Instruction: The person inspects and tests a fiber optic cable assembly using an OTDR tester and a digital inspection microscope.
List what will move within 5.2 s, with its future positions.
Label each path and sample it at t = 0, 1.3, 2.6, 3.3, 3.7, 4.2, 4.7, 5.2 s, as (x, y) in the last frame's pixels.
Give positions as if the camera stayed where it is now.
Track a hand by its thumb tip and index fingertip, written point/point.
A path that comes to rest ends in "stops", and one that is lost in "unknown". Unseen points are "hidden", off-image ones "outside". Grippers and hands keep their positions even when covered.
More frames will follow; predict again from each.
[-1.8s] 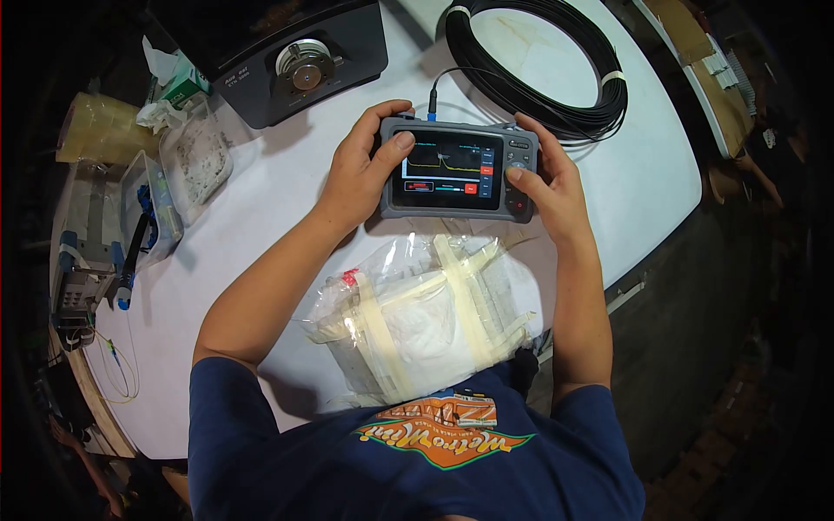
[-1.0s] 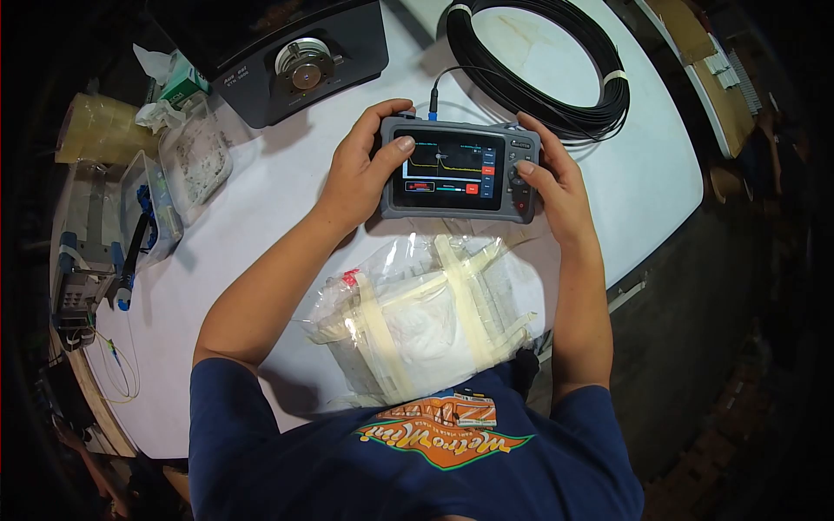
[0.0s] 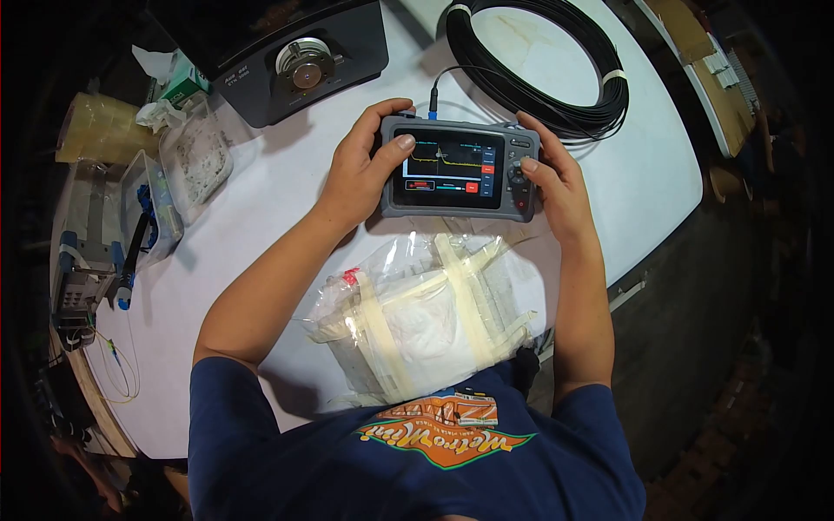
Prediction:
left hand: (409, 138)/(410, 109) (419, 161)/(408, 106) (421, 163)/(407, 107) (392, 132)/(403, 103) (378, 115)/(383, 102) (365, 107)/(378, 114) (359, 107)/(363, 137) (371, 114)/(371, 113)
right hand: (521, 164)/(519, 118) (515, 183)/(520, 117) (515, 183)/(520, 117) (514, 168)/(525, 115) (530, 145)/(529, 118) (533, 143)/(532, 118) (530, 148)/(539, 114) (530, 151)/(540, 116)

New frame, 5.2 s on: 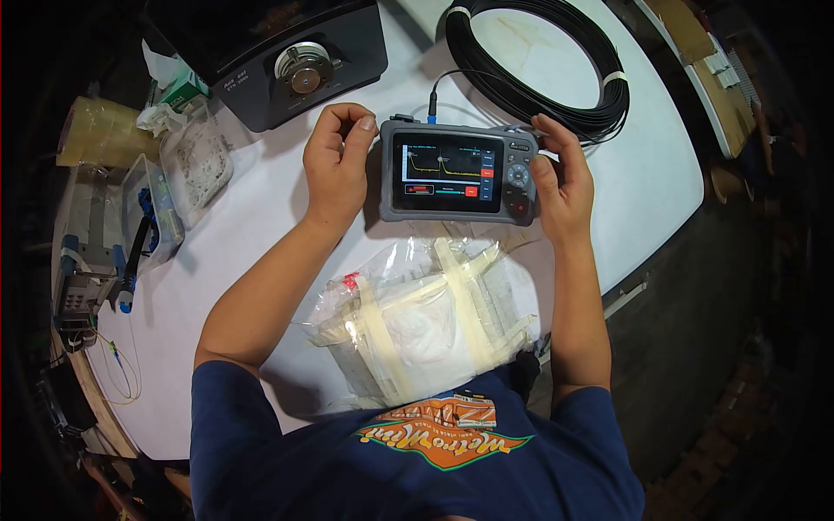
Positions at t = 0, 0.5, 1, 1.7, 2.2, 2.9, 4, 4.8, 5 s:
gray handheld OTDR tester: (459, 172) (459, 172) (459, 172) (457, 174) (458, 172) (458, 172) (458, 182) (440, 180) (440, 180)
black fiber cable with blue connector: (431, 116) (431, 116) (431, 116) (431, 116) (431, 116) (431, 116) (436, 108) (492, 80) (495, 87)
left hand: (370, 119)/(370, 117) (369, 121)/(369, 118) (374, 123)/(373, 118) (413, 180)/(428, 166) (393, 145)/(402, 128) (386, 113)/(379, 107) (388, 132)/(396, 125) (251, 170)/(264, 152) (176, 164)/(178, 146)
right hand: (529, 156)/(540, 119) (527, 157)/(538, 121) (527, 157)/(536, 123) (496, 201)/(495, 172) (506, 190)/(503, 172) (472, 104)/(478, 101) (429, 106)/(447, 119) (512, 78)/(494, 74) (516, 86)/(501, 79)

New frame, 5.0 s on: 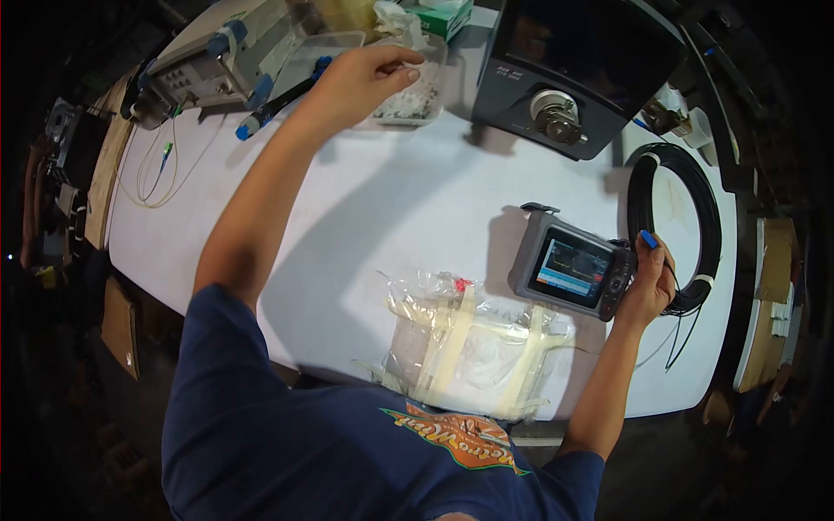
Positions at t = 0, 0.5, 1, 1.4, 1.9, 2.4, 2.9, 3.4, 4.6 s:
black fiber cable with blue connector: (648, 240) (645, 238) (644, 239) (653, 251) (675, 287) (676, 290) (659, 283) (660, 267) (662, 301)
small translucent dust cap: hidden hidden hidden (495, 125) (651, 253) (659, 261) hidden hidden hidden
left hand: (413, 77)/(418, 64) (393, 103)/(399, 93) (392, 92)/(407, 87) (489, 139)/(499, 121) (653, 247)/(651, 232) (659, 259)/(659, 239) (468, 98)/(470, 86) (396, 112)/(404, 103) (629, 265)/(631, 256)
right hand: (659, 249)/(651, 234) (653, 248)/(647, 234) (649, 250)/(646, 235) (653, 261)/(656, 245) (655, 301)/(664, 275) (657, 304)/(665, 277) (659, 304)/(661, 276) (662, 286)/(663, 262) (643, 312)/(650, 285)

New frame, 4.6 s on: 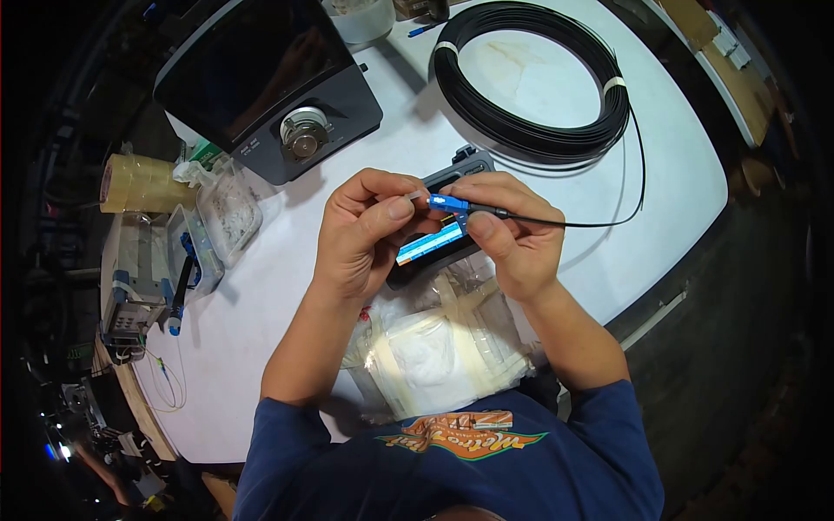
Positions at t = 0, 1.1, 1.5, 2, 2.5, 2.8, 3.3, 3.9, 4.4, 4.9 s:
black fiber cable with blue connector: (450, 204) (433, 221) (389, 173) (336, 63) (356, 89) (371, 97) (368, 102) (370, 104) (373, 104) (374, 81)
small translucent dust cap: (417, 195) (413, 223) (371, 156) (308, 62) (320, 75) (327, 84) (339, 99) (340, 103) (345, 101) (346, 76)
left hand: (399, 204)/(404, 188) (406, 231)/(408, 210) (387, 187)/(391, 159) (315, 75)/(333, 48) (333, 88)/(342, 78) (350, 98)/(355, 94) (367, 122)/(362, 94) (372, 130)/(367, 98) (376, 127)/(371, 96) (358, 95)/(375, 71)
right hand: (470, 224)/(453, 190) (452, 226)/(433, 209) (436, 224)/(423, 200) (418, 92)/(426, 77) (398, 110)/(411, 90) (389, 121)/(404, 97) (389, 127)/(399, 105) (389, 131)/(399, 107) (393, 126)/(404, 105) (394, 107)/(415, 87)

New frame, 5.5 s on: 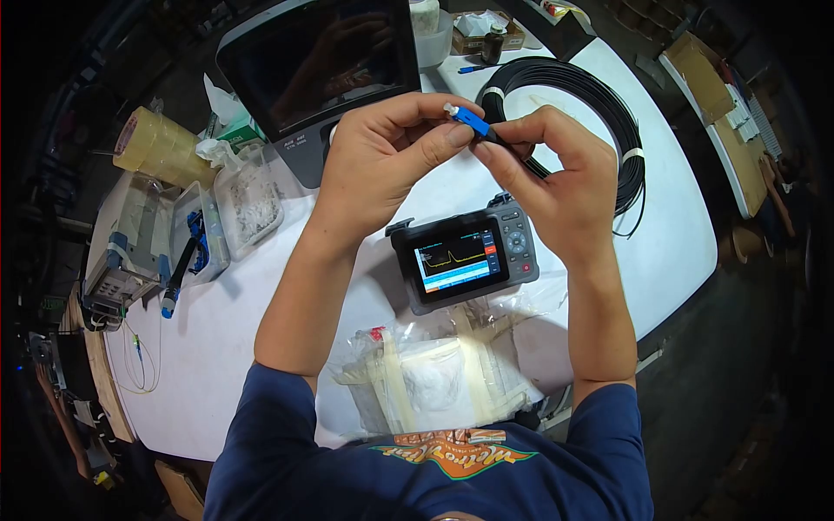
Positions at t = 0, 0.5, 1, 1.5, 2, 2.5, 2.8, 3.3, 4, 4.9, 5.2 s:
black fiber cable with blue connector: (473, 121) (462, 117) (455, 118) (456, 120) (456, 119) (453, 119) (453, 120) (465, 129) stops
small translucent dust cap: (450, 108) (439, 106) (430, 108) (430, 110) (430, 108) (429, 110) (428, 111) (440, 115) stops
left hand: (466, 134)/(472, 108) (457, 131)/(461, 109) (452, 132)/(452, 107) (461, 133)/(447, 122) (459, 131)/(448, 121) (452, 138)/(447, 114) (455, 140)/(450, 118) (462, 149)/(463, 125) (467, 138)/(467, 109) (472, 140)/(478, 110) (470, 138)/(476, 113)

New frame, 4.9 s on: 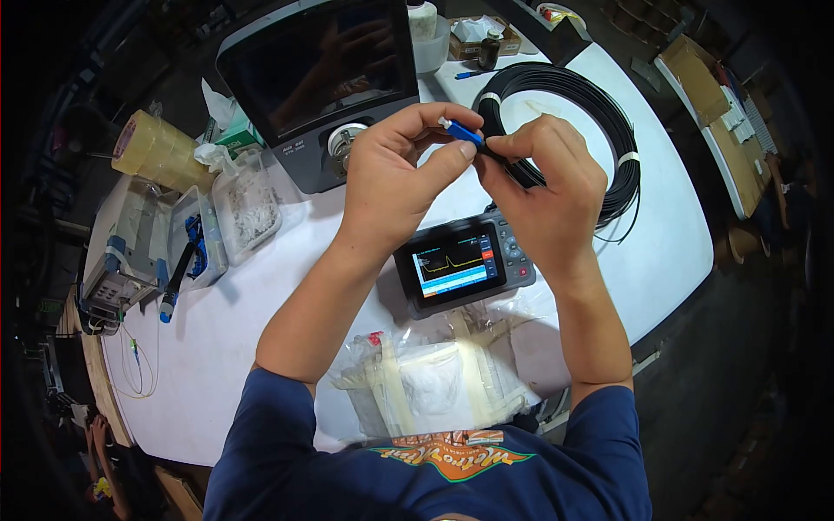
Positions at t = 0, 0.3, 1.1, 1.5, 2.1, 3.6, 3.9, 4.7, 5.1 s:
black fiber cable with blue connector: (465, 134) (463, 132) (416, 103) (475, 170) (426, 160) (433, 154) (477, 186) (492, 181) (411, 140)
small translucent dust cap: (443, 122) (441, 120) (389, 95) hidden hidden hidden hidden hidden hidden
left hand: (469, 147)/(475, 117) (468, 145)/(473, 120) (413, 93)/(420, 101) (489, 184)/(491, 180) (456, 173)/(463, 158) (448, 160)/(442, 149) (488, 192)/(481, 183) (495, 197)/(495, 186) (434, 139)/(420, 143)

